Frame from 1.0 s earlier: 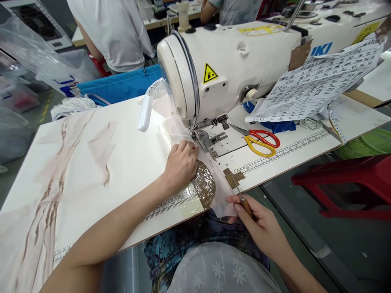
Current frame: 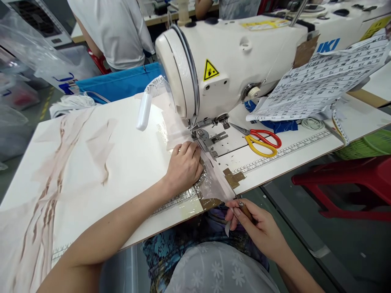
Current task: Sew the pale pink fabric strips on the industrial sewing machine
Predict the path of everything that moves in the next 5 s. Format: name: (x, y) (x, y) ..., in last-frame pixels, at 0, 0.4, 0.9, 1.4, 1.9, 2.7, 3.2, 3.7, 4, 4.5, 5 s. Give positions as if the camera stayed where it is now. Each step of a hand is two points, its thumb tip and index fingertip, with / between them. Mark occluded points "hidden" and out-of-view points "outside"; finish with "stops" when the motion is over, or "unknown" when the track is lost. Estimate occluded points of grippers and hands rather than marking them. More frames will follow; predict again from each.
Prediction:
wooden-handled awl: (243, 208) (238, 206) (253, 220) (242, 204) (212, 158) (209, 155) (214, 163) (259, 229) (256, 230) (248, 209) (245, 200)
pale pink fabric piece: (212, 174) (210, 174) (212, 173) (214, 200) (210, 184) (208, 184) (212, 190) (220, 178) (222, 181) (221, 180) (223, 187)
left hand: (199, 160)/(201, 151) (201, 161)/(202, 152) (198, 156)/(199, 149) (192, 143)/(192, 145) (193, 142)/(192, 146) (189, 143)/(189, 144) (193, 146)/(196, 147) (196, 153)/(201, 149) (196, 158)/(202, 150) (193, 154)/(200, 146) (192, 154)/(201, 146)
right hand: (234, 207)/(226, 209) (229, 206)/(220, 205) (241, 219)/(227, 212) (232, 204)/(217, 198) (215, 161)/(209, 154) (211, 160)/(206, 154) (220, 168)/(214, 164) (260, 231)/(244, 224) (252, 232)/(238, 224) (240, 214)/(231, 213) (238, 199)/(228, 197)

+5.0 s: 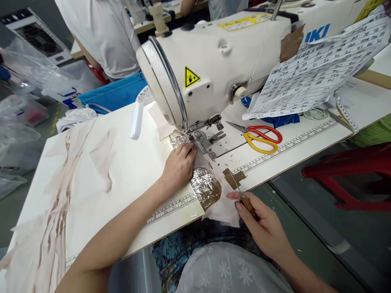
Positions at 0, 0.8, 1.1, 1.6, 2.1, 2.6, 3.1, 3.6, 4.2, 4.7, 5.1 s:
wooden-handled awl: (245, 201) (227, 181) (224, 177) (219, 171) (215, 171) (204, 191) (208, 158) (207, 157) stops
pale pink fabric piece: (222, 189) (210, 192) (207, 191) (205, 187) (201, 184) (195, 189) (196, 168) stops
left hand: (190, 157)/(199, 149) (186, 153)/(196, 148) (189, 155)/(197, 150) (191, 158)/(199, 155) (190, 157)/(195, 147) (191, 146)/(192, 149) (189, 145)/(191, 148) (189, 146)/(191, 147) (190, 145)/(189, 147) (187, 147)/(190, 146) (187, 145)/(187, 148)
right hand: (237, 201)/(229, 198) (223, 184)/(215, 181) (220, 179)/(211, 176) (217, 175)/(209, 171) (213, 174)/(205, 168) (204, 193)/(193, 183) (209, 162)/(206, 155) (208, 161)/(205, 155) stops

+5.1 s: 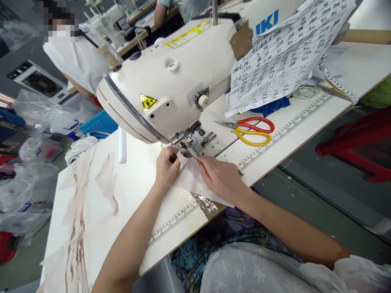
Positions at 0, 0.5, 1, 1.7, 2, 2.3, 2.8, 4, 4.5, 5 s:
wooden-handled awl: (198, 161) (211, 177) (233, 200) (228, 193) (225, 190) (222, 188) (217, 185) (211, 185) (229, 178) (232, 180)
pale pink fabric piece: (190, 177) (197, 187) (206, 197) (207, 193) (207, 193) (206, 191) (205, 188) (196, 181) (199, 176) (195, 172)
left hand: (180, 155)/(180, 158) (182, 161)/(189, 158) (190, 168)/(193, 157) (187, 169)/(192, 155) (191, 170)/(194, 156) (194, 172)/(193, 158) (197, 177)/(198, 161) (194, 173)/(195, 160) (199, 174)/(195, 162) (197, 175)/(196, 162)
right hand: (201, 165)/(199, 161) (214, 181)/(210, 175) (235, 203)/(225, 195) (235, 196)/(226, 192) (232, 193)/(222, 189) (228, 191)/(219, 187) (224, 190)/(215, 185) (215, 190)/(209, 184) (229, 184)/(225, 179) (230, 184)/(226, 179)

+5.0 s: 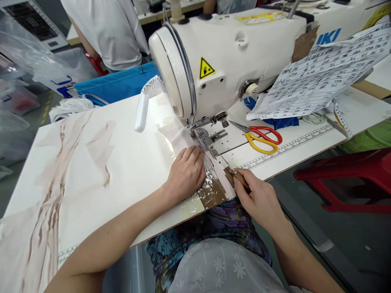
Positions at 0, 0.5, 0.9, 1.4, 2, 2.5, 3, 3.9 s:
wooden-handled awl: (238, 177) (238, 177) (239, 176) (219, 176) (201, 160) (199, 161) (198, 173) (170, 218)
pale pink fabric piece: (206, 160) (187, 144) (181, 141) (172, 133) (170, 130) (166, 126) (163, 123) (163, 123)
pale pink fabric piece: (100, 150) (100, 150) (100, 150) (100, 150) (100, 150) (100, 150) (100, 150) (148, 215)
left hand: (204, 165)/(205, 152) (204, 165)/(205, 152) (202, 163)/(203, 149) (197, 155)/(197, 145) (193, 156)/(198, 146) (190, 151)/(194, 142) (123, 187)/(124, 174) (158, 251)/(168, 245)
right hand: (237, 179)/(231, 174) (237, 180)/(231, 175) (235, 179)/(230, 172) (213, 175)/(205, 168) (202, 166)/(199, 160) (201, 167)/(197, 158) (202, 181)/(195, 165) (161, 234)/(151, 222)

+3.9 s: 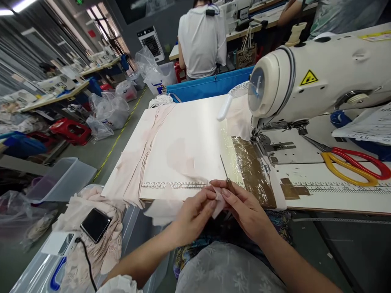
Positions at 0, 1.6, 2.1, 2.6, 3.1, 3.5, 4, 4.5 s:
wooden-handled awl: (230, 185) hidden hidden outside outside (379, 289) (351, 257) (329, 231)
pale pink fabric piece: (199, 186) (273, 218) (273, 213) (276, 205) (274, 199) (276, 192) (277, 186) (275, 181)
left hand: (217, 201)/(219, 206) (261, 179)/(255, 156) (256, 169)/(254, 151) (259, 163)/(257, 146) (258, 160)/(258, 147) (260, 165)/(261, 155) stops

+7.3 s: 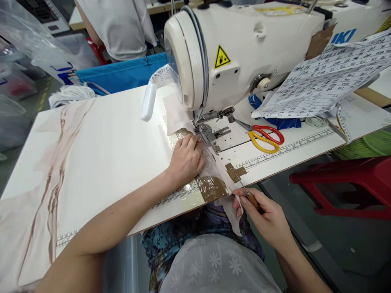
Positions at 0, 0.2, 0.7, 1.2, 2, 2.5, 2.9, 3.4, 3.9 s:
wooden-handled awl: (251, 199) (254, 198) (298, 183) (226, 169) (212, 150) (211, 150) (211, 148) (210, 149) (251, 207)
pale pink fabric piece: (214, 168) (215, 165) (234, 166) (208, 162) (213, 181) (214, 182) (213, 182) (213, 181) (224, 173)
left hand: (202, 153)/(203, 144) (201, 150)/(202, 142) (194, 137)/(199, 139) (194, 136)/(193, 142) (196, 134)/(192, 139) (197, 135)/(194, 139) (195, 134)/(193, 138) (200, 137)/(197, 140) (198, 144)/(203, 145)
right hand: (241, 196)/(233, 195) (244, 198)/(235, 195) (261, 181)/(255, 178) (223, 172)/(219, 166) (215, 154)/(210, 148) (214, 153)/(209, 148) (214, 154)/(209, 148) (214, 153)/(210, 146) (251, 205)/(239, 202)

